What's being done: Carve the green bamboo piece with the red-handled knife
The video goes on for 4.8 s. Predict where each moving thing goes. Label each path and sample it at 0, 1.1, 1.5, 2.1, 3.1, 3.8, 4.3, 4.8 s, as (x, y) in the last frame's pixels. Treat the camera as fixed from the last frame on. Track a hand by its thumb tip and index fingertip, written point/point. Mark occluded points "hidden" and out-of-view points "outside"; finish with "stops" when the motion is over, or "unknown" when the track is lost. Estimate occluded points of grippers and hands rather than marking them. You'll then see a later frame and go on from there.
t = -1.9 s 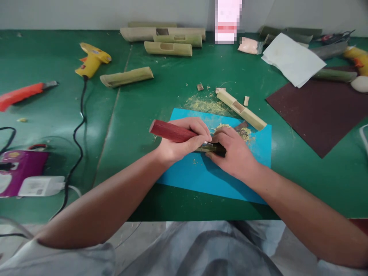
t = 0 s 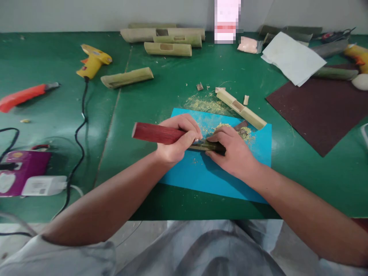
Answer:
red-handled carving knife: (167, 136) (167, 136) (168, 133) hidden (173, 131) (177, 131) (192, 127) (176, 128)
dark green bamboo piece: (207, 146) (208, 147) (207, 147) (207, 147) (208, 148) (211, 146) (215, 146) (211, 146)
left hand: (200, 133)/(196, 141) (197, 140)/(199, 140) (198, 135)/(202, 138) unknown

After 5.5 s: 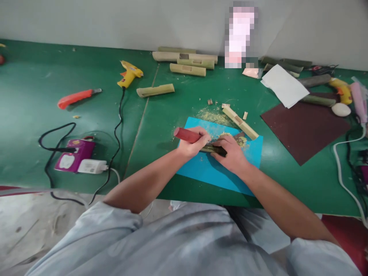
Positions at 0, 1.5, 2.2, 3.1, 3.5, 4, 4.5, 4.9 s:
red-handled carving knife: (191, 137) (191, 138) (197, 143) (193, 140) (188, 136) (188, 137) (194, 134) (191, 134)
left hand: (208, 137)/(207, 143) (209, 138)/(207, 145) (215, 148)/(213, 151) (211, 141)/(208, 147) (206, 138)/(202, 143) (209, 134)/(206, 140) (211, 131)/(209, 130) (209, 133)/(208, 140)
right hand: (211, 154)/(210, 148) (211, 154)/(210, 148) (212, 154)/(210, 145) (213, 155)/(211, 144) (212, 154)/(209, 145) (218, 152)/(220, 145) (215, 153)/(219, 151) (212, 153)/(217, 152)

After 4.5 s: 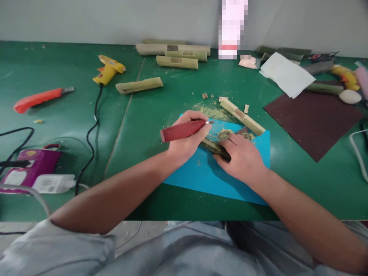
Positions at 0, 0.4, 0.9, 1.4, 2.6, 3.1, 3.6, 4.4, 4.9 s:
left hand: (209, 124)/(207, 124) (207, 127)/(206, 136) (207, 131)/(206, 138) stops

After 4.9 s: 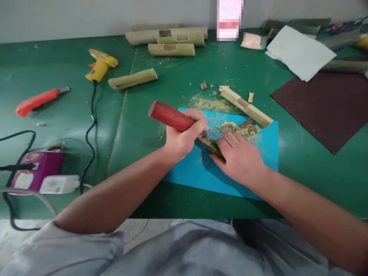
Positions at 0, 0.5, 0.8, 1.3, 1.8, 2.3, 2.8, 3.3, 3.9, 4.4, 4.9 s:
red-handled carving knife: (177, 121) (174, 121) (172, 122) (181, 138) (175, 133) (177, 130) (177, 136) (177, 144) (182, 131) (188, 147) (184, 140)
dark green bamboo piece: (210, 145) (211, 145) (212, 144) (215, 147) (213, 146) (213, 145) (212, 146) (211, 145) (213, 148) (217, 152) (212, 147)
left hand: (204, 125)/(204, 132) (202, 124)/(201, 133) (201, 123)/(201, 133) (210, 135)/(209, 143) (205, 128)/(202, 139) (210, 126)/(204, 135) unknown

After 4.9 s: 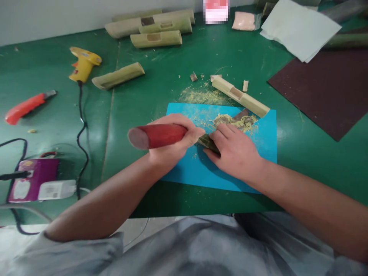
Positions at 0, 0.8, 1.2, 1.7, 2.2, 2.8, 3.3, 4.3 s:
red-handled carving knife: (171, 137) (162, 124) (168, 131) (167, 132) (161, 114) (161, 117) (160, 113) (160, 106)

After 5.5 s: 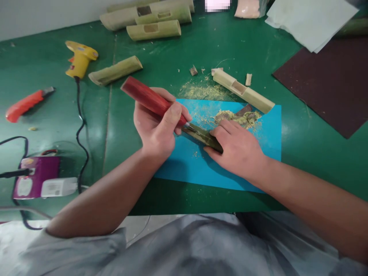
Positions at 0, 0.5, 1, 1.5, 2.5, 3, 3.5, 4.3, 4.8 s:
red-handled carving knife: (156, 103) (164, 106) (164, 109) (165, 109) (173, 109) (169, 102) (165, 106) (169, 105) (176, 108)
left hand: (181, 104)/(175, 101) (189, 107)/(183, 108) (191, 113)/(184, 110) (189, 111)/(186, 111) (195, 110)/(192, 115) (185, 101)/(187, 107) (192, 111)/(191, 113) (187, 107)/(189, 112) (202, 120)/(198, 121)

